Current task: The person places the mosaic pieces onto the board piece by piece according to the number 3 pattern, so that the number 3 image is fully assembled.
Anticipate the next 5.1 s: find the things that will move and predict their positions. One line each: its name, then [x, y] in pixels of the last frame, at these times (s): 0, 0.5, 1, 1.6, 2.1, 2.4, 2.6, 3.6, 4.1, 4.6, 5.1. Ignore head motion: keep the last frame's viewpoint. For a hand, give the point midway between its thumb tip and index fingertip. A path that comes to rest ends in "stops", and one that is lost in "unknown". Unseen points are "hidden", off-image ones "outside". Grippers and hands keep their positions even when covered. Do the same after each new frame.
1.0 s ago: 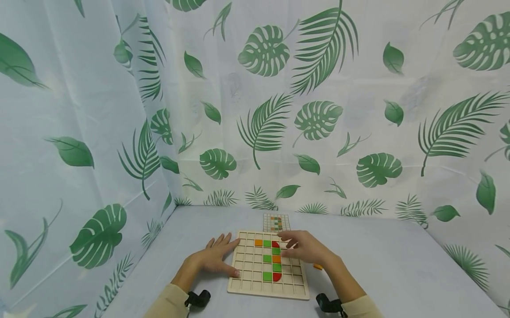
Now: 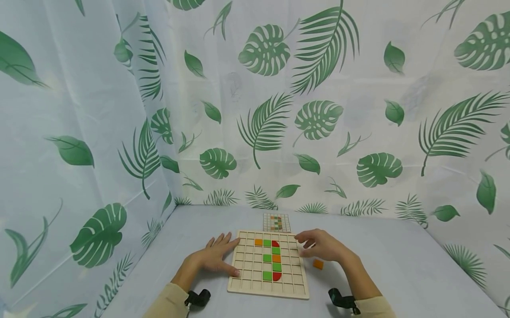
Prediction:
orange square mosaic tile: [318, 264] [318, 264] [318, 264] [317, 264] [316, 264] [316, 264] [316, 263] [293, 241] [284, 241] [275, 243] [268, 250]
right hand: [304, 246] [312, 253] [318, 257] [324, 263] [325, 264] [324, 264] [323, 264] [299, 238] [289, 239] [281, 241] [274, 246]

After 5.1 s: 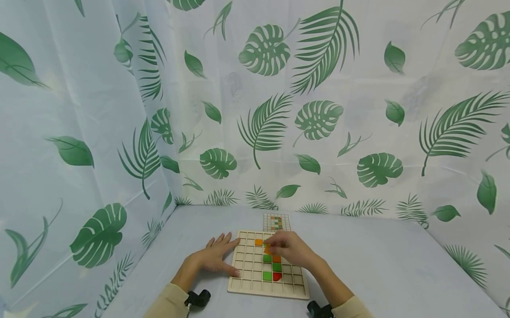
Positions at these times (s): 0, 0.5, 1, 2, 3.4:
orange square mosaic tile: [268, 250] [261, 258] [259, 265] [258, 275] [257, 275]
right hand: [274, 247] [269, 254] [266, 261] [266, 271] [266, 273]

